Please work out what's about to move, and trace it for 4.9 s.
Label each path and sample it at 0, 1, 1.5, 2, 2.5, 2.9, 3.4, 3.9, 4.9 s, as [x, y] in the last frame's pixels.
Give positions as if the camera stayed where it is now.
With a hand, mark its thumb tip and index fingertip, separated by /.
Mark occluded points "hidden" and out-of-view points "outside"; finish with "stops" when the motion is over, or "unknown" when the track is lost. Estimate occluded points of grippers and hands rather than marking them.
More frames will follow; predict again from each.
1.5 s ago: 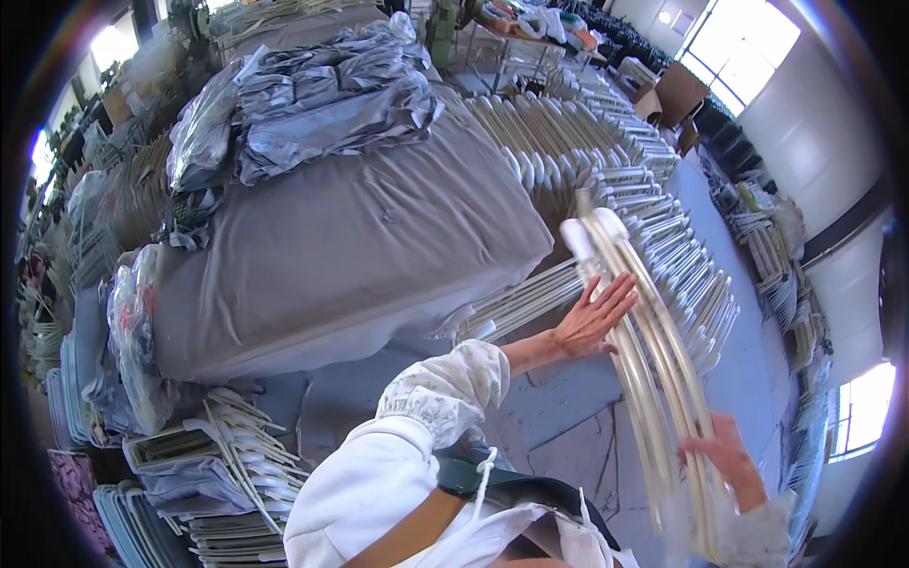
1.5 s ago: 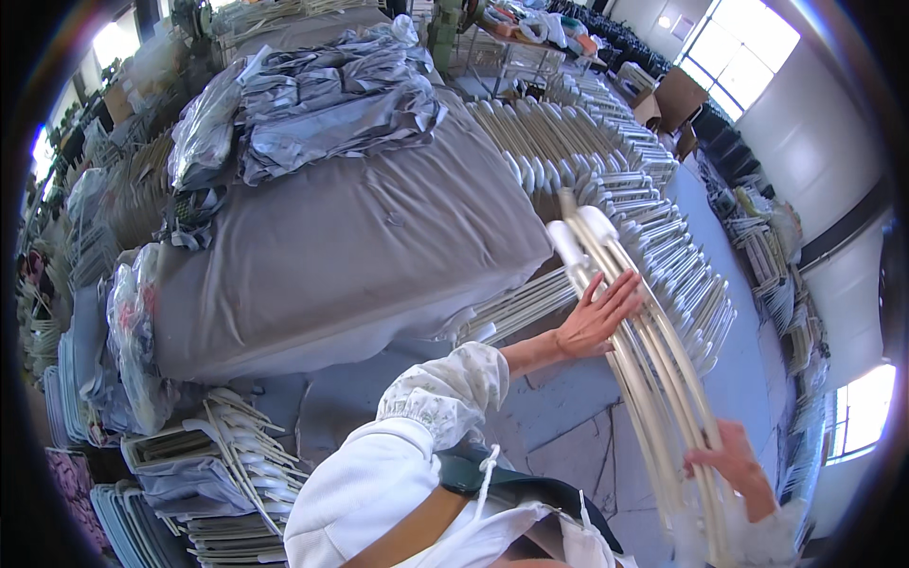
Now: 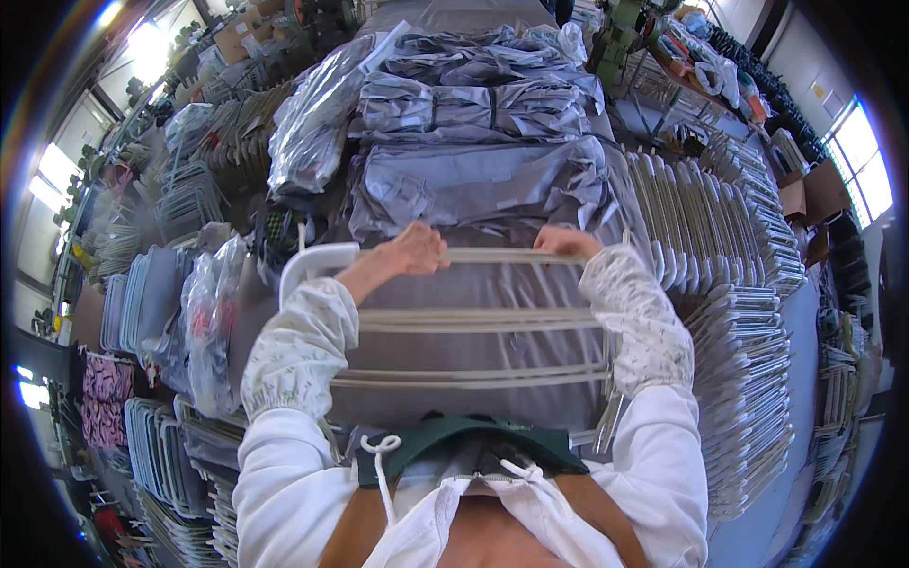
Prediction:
grey fabric cover with mesh: [476, 182] [476, 182] [487, 177] [495, 148] [513, 210] [461, 425] [459, 440] [467, 377] [466, 394]
left hand: [444, 269]/[427, 258] [434, 225]/[440, 203] [413, 163]/[409, 164] [390, 100]/[383, 98] [300, 114]/[295, 109] [313, 403]/[306, 402] [374, 424]/[371, 415] [383, 318]/[377, 315] [407, 317]/[406, 320]
right hand: [537, 261]/[538, 263] [611, 217]/[601, 199] [597, 193]/[594, 176] [614, 133]/[610, 129] [721, 190]/[721, 183] [742, 419]/[733, 402] [588, 420]/[591, 419] [599, 316]/[605, 319] [536, 250]/[536, 239]

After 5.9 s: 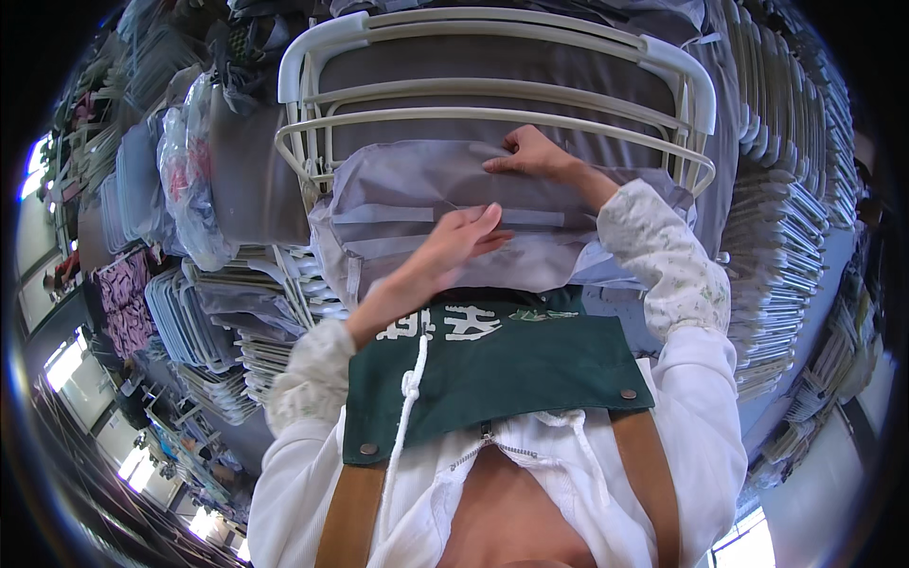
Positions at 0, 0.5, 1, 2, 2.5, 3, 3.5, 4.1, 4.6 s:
grey fabric cover with mesh: [490, 213] [509, 211] [471, 210] [446, 189] [487, 205] [517, 219] [525, 217] [521, 213] [498, 214]
left hand: [488, 200]/[494, 203] [511, 181]/[507, 167] [490, 204]/[494, 197] [351, 184]/[366, 175] [362, 163]/[365, 168] [369, 174]/[370, 170] [628, 191]/[626, 193] [621, 193]/[618, 194] [358, 186]/[357, 172]
right hand: [491, 172]/[507, 166] [538, 181]/[532, 170] [456, 188]/[435, 149] [389, 189]/[379, 180] [402, 178]/[416, 152] [663, 217]/[669, 208] [660, 216]/[663, 206] [649, 215]/[647, 196] [651, 204]/[647, 197]

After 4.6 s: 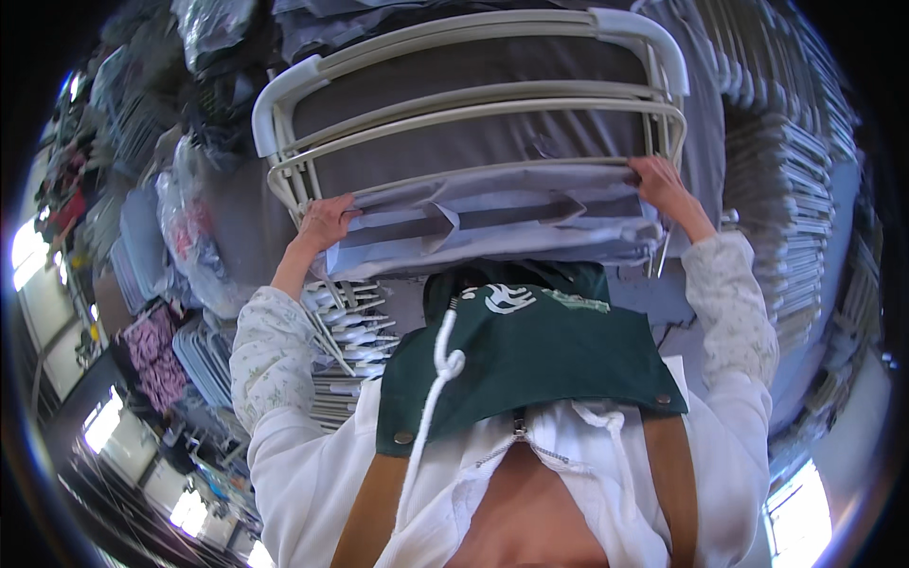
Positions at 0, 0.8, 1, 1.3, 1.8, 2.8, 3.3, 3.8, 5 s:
cream metal folding frame with white corners: [476, 121] [513, 109] [496, 89] [473, 99] [470, 114] [486, 97] [484, 104] [490, 104] [512, 94]
grey fabric cover with mesh: [490, 220] [495, 210] [509, 194] [473, 195] [487, 175] [508, 185] [537, 181] [576, 175] [599, 195]
left hand: [352, 216]/[349, 203] [320, 155]/[314, 157] [326, 144]/[325, 138] [350, 149]/[343, 149] [347, 134]/[341, 133] [492, 130]/[486, 126] [478, 136]/[476, 132] [611, 133]/[602, 130] [678, 146]/[668, 141]
right hand: [642, 181]/[637, 174] [571, 256]/[573, 242] [605, 201]/[602, 189] [580, 143]/[581, 134] [501, 123]/[507, 111] [536, 134]/[525, 120] [620, 96]/[615, 94] [662, 114]/[639, 106] [684, 183]/[680, 163]

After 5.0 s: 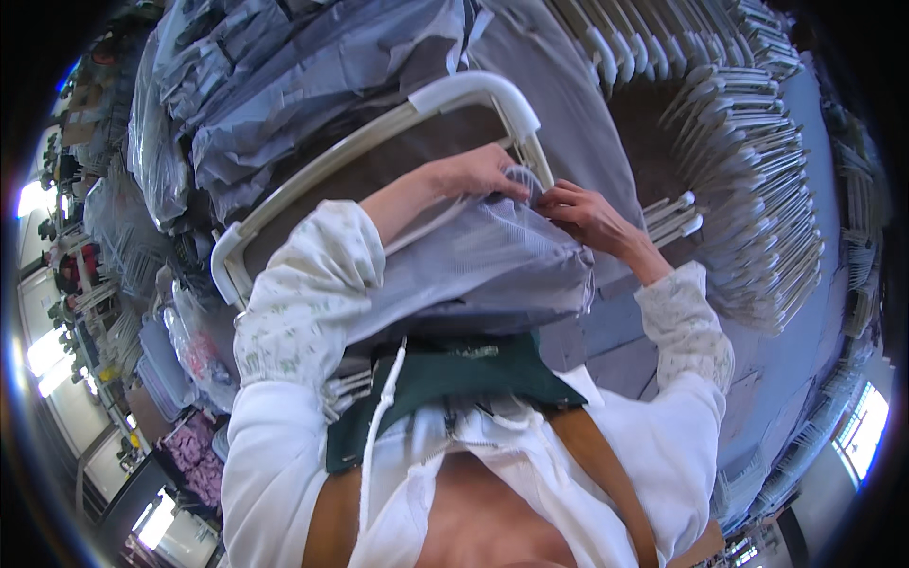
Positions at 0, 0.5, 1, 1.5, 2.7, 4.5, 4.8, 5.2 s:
cream metal folding frame with white corners: [398, 192] [373, 219] [361, 220] [349, 239] [326, 243] [359, 222] [358, 225] [376, 216]
grey fabric cover with mesh: [462, 277] [370, 302] [335, 321] [308, 341] [285, 344] [331, 331] [326, 333] [358, 313]
left hand: [525, 191]/[521, 187] [297, 288]/[307, 284] [251, 293]/[255, 293] [259, 332]/[253, 334] [261, 329]/[257, 322] [278, 332]/[284, 311] [273, 332]/[281, 316] [282, 318]/[276, 309]
right hand: [556, 220]/[540, 204] [472, 199]/[452, 175] [297, 287]/[283, 277] [281, 299]/[281, 283] [289, 373]/[282, 368] [299, 299]/[279, 299] [306, 314]/[288, 313] [328, 274]/[321, 273]

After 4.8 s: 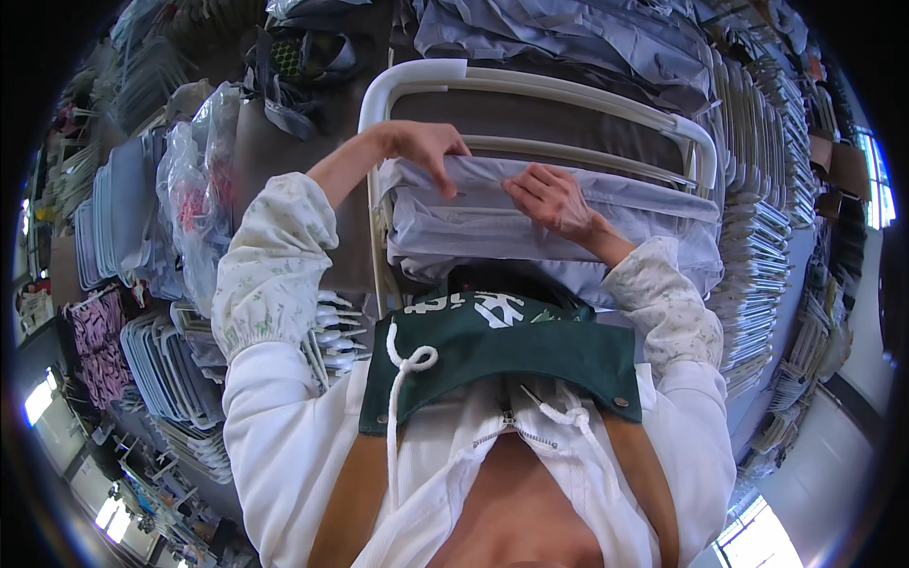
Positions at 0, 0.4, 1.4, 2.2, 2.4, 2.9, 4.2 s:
cream metal folding frame with white corners: [547, 156] [546, 160] [570, 163] [578, 165] [585, 165] [585, 165] [510, 238]
grey fabric cover with mesh: [547, 230] [564, 231] [620, 236] [652, 236] [644, 240] [681, 254] [507, 287]
left hand: [453, 194]/[460, 183] [458, 187]/[451, 174] [472, 157]/[456, 127] [584, 228]/[602, 229] [602, 229]/[605, 225] [693, 225]/[683, 220] [598, 250]/[541, 226]
right hand: [521, 199]/[510, 184] [545, 178]/[539, 172] [697, 254]/[695, 243] [702, 237]/[709, 225] [696, 229]/[696, 218] [696, 279]/[710, 268] [626, 201]/[603, 176]

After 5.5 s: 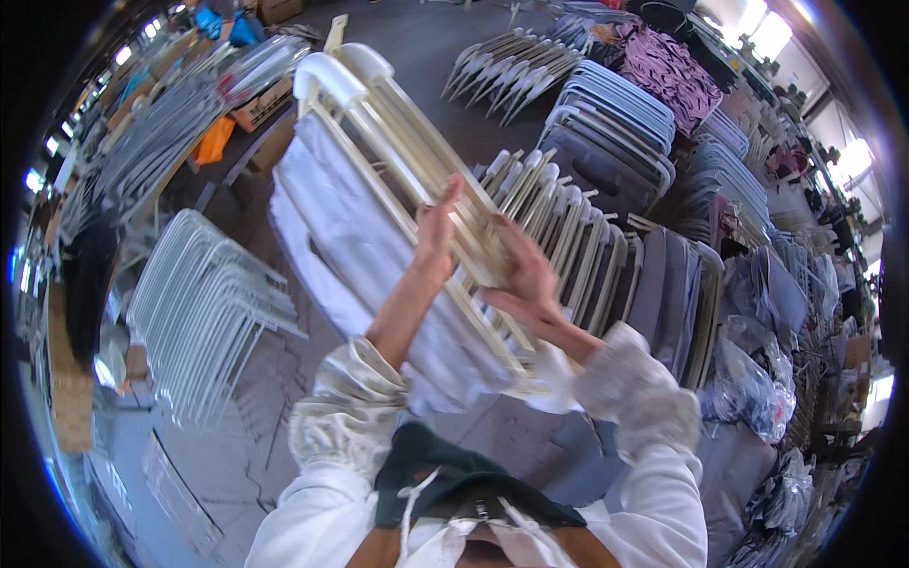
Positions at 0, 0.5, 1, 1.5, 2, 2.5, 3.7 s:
cream metal folding frame with white corners: [426, 227] [407, 196] [430, 212] hidden hidden hidden hidden
grey fabric cover with mesh: [369, 277] [384, 155] [445, 171] hidden hidden hidden hidden
left hand: [447, 176]/[457, 185] [430, 177]/[430, 178] [451, 199]/[434, 187] [426, 251]/[420, 246] [476, 400]/[474, 389] [541, 550]/[553, 549] unknown
right hand: [490, 296]/[505, 222] [394, 201]/[432, 190] [422, 306]/[435, 290] [466, 547]/[462, 545] outside outside unknown

